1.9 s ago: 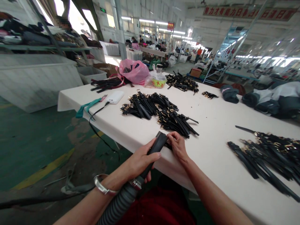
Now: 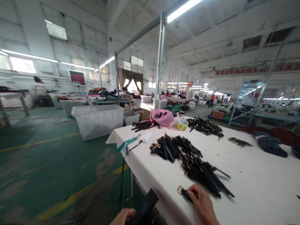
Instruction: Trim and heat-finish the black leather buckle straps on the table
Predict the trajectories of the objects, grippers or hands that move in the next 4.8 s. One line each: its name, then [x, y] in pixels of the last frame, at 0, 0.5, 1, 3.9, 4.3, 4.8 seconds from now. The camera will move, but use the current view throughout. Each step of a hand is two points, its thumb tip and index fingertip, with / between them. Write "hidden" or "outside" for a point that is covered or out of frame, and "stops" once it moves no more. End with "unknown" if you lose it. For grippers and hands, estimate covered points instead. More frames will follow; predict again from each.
black nozzle with ribbed gray hose: [140, 216] outside outside hidden [146, 222] [146, 222]
pink thread snips with teal ribbon: [137, 137] [137, 137] [137, 137] [140, 134] [179, 196] [185, 199]

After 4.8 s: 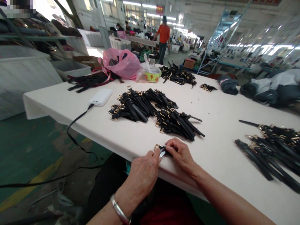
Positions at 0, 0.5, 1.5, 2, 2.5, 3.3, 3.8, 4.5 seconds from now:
pink thread snips with teal ribbon: [160, 156] [156, 154] [147, 159] [147, 159] [148, 158] [145, 159] [145, 157] [144, 156]
black leather strap with gold buckle: [170, 154] [168, 153] [166, 154] [164, 151] [163, 153] stops
left hand: [159, 158]/[159, 151] [153, 160]/[160, 154] [150, 162]/[152, 159] [150, 160]/[152, 157] [152, 159]/[153, 155] [149, 159]/[152, 156] [150, 156]/[154, 153] [149, 156]/[154, 152]
right hand: [167, 147]/[167, 151] [166, 148]/[166, 152] [162, 152]/[162, 155] [163, 148]/[164, 153] [161, 149]/[162, 153] [160, 149]/[160, 154] stops

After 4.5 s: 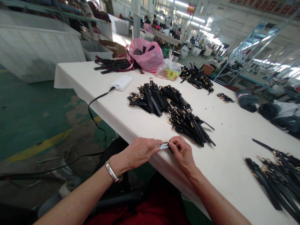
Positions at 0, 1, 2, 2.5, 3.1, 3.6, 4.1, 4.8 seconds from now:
pink thread snips with teal ribbon: [161, 146] [163, 146] [161, 142] [157, 143] [156, 142] [156, 142] [156, 142] [158, 144]
black leather strap with gold buckle: [172, 148] [172, 147] [179, 156] [193, 166] [289, 167] hidden hidden hidden
black leather strap with gold buckle: hidden hidden hidden hidden hidden hidden [201, 122] [179, 154]
left hand: [162, 148]/[166, 146] [164, 148]/[167, 149] [162, 144]/[164, 142] [161, 146]/[161, 144] [161, 145]/[159, 143] [161, 145]/[158, 142] [160, 145]/[158, 143] [163, 147]/[163, 144]
right hand: [171, 144]/[170, 148] [170, 144]/[170, 149] [173, 158]/[176, 153] [188, 154]/[186, 162] [282, 165]/[284, 160] [208, 125]/[209, 121] [198, 120]/[198, 121] [173, 156]/[171, 148]

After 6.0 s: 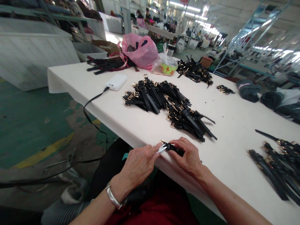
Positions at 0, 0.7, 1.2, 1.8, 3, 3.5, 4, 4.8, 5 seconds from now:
black leather strap with gold buckle: [179, 151] [174, 148] [174, 147] [168, 146] [174, 149] [175, 149] [175, 149] [178, 151] [184, 154]
left hand: [158, 154]/[162, 144] [157, 154]/[163, 146] [156, 152]/[163, 146] [154, 153]/[160, 147] [158, 157]/[161, 145] [163, 154]/[165, 146] [164, 153]/[164, 148] [162, 153]/[164, 147] [157, 151]/[160, 146]
right hand: [172, 150]/[170, 144] [169, 149]/[165, 146] [169, 148]/[165, 147] [168, 145]/[168, 149] [173, 141]/[174, 147] [173, 141]/[174, 148] [173, 142]/[174, 149] [178, 140]/[177, 146] [187, 143]/[189, 150]

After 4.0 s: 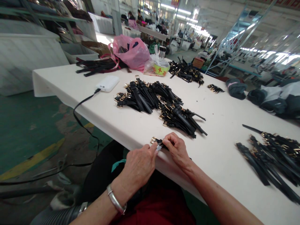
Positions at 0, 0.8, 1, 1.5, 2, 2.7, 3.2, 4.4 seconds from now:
pink thread snips with teal ribbon: [157, 149] [157, 148] [149, 146] [152, 146] [144, 141] [149, 141] [140, 140] [146, 141]
black leather strap with gold buckle: [166, 147] [169, 148] [174, 150] [175, 150] [171, 147] [173, 165] [266, 138] hidden
left hand: [156, 151]/[156, 147] [154, 151]/[157, 146] [149, 149]/[153, 144] [151, 149]/[153, 142] [153, 148]/[153, 141] [158, 146]/[152, 152] [148, 143]/[147, 143] [153, 145]/[151, 141]
right hand: [164, 140]/[166, 146] [168, 137]/[169, 143] [177, 139]/[179, 146] [179, 160]/[173, 148] [167, 150]/[166, 150] [169, 149]/[160, 161] [256, 139]/[257, 138] [170, 154]/[165, 150]

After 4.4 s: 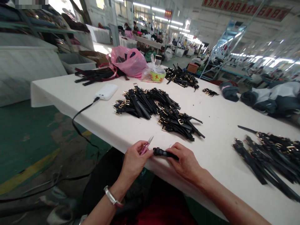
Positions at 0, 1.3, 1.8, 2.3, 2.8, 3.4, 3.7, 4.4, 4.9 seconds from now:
pink thread snips with teal ribbon: [146, 146] [149, 143] [151, 144] [151, 143] [147, 143] [153, 159] [155, 157] [151, 148] [148, 154]
left hand: [153, 150]/[151, 147] [157, 149]/[156, 148] [156, 147]/[155, 149] [156, 147]/[156, 146] [152, 145]/[151, 145] [153, 163]/[155, 157] [155, 162]/[156, 156] [149, 147]/[154, 147] [151, 154]/[154, 153]
right hand: [170, 158]/[165, 155] [160, 157]/[159, 151] [159, 156]/[160, 152] [159, 155]/[160, 154] [161, 155]/[160, 151] [162, 154]/[161, 150] [162, 154]/[162, 150] [161, 155]/[163, 153] [162, 152]/[161, 147]

